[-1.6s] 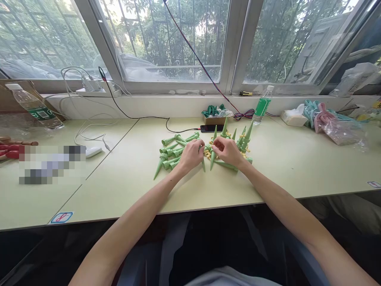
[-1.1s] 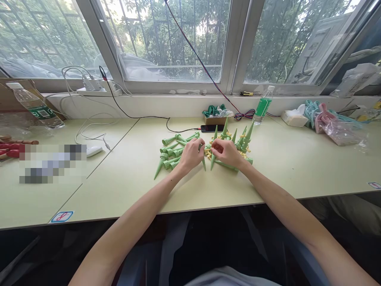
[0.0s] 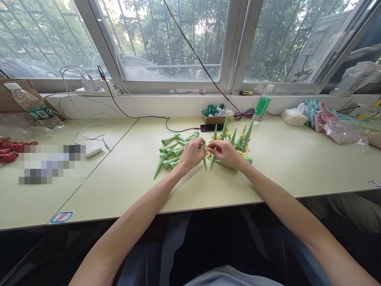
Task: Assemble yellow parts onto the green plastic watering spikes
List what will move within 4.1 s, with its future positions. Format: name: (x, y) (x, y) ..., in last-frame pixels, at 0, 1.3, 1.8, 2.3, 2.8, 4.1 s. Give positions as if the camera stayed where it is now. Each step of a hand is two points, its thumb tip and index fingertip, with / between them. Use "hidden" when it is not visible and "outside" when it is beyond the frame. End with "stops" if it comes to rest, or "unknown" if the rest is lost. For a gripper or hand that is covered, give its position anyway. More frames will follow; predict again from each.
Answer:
right hand: (209, 149)/(209, 151) (209, 150)/(209, 153) (208, 147)/(216, 155) (208, 150)/(209, 150) stops

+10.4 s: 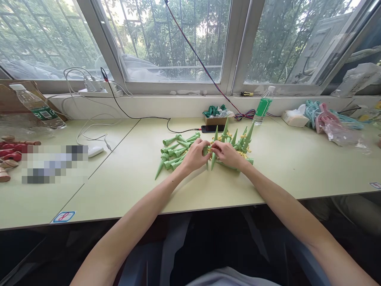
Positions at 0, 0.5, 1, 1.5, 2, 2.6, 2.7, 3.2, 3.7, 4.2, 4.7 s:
left hand: (210, 153)/(211, 147) (210, 153)/(211, 148) (210, 153)/(212, 148) (210, 153)/(212, 148) (210, 154)/(211, 149) (210, 152)/(212, 147) (210, 151)/(211, 145) (208, 149)/(209, 146) (203, 148)/(206, 147) (203, 154)/(204, 151) (201, 155)/(204, 153)

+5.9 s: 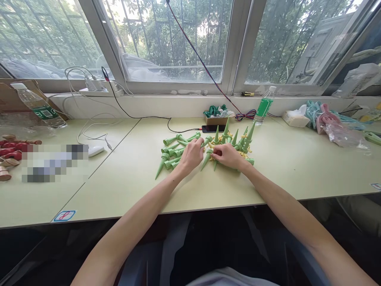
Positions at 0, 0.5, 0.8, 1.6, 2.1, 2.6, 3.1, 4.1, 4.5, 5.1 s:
green plastic watering spike: (206, 142) (208, 148) (207, 149) (205, 150) (202, 147) (206, 148) (207, 149) (208, 148) stops
left hand: (202, 148)/(204, 144) (206, 152)/(208, 148) (205, 146)/(205, 148) (197, 153)/(200, 150) (199, 150)/(202, 147) (203, 148)/(206, 146) (202, 152)/(206, 149) (204, 154)/(208, 150) (206, 154)/(208, 151) (202, 152)/(208, 155)

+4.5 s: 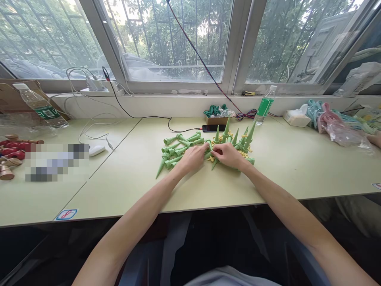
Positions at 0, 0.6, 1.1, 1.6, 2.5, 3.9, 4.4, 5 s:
green plastic watering spike: hidden hidden hidden (178, 140) (183, 143) (196, 139) stops
small yellow plastic valve: hidden hidden hidden hidden hidden hidden (228, 148) (208, 140)
left hand: (206, 154)/(209, 151) (203, 152)/(208, 154) (201, 150)/(205, 152) (186, 147)/(187, 149) (189, 146)/(189, 148) (203, 137)/(197, 144) stops
right hand: (213, 153)/(217, 157) (213, 152)/(217, 157) (213, 152)/(216, 157) (213, 152)/(217, 157) (213, 151)/(217, 156) (234, 150)/(232, 152) (229, 154)/(231, 157) (210, 141)/(211, 143)

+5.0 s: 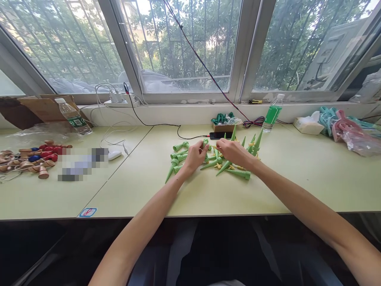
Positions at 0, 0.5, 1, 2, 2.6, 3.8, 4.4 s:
left hand: (209, 145)/(203, 152) (209, 143)/(204, 150) (211, 145)/(206, 152) (210, 146)/(207, 152) (209, 141)/(206, 147) (210, 145)/(209, 150) (217, 154)/(212, 151)
right hand: (217, 148)/(219, 150) (216, 153)/(217, 157) (213, 155)/(209, 154) (214, 155)/(212, 157) (215, 154)/(211, 155) (217, 153)/(212, 156) (218, 152)/(215, 153)

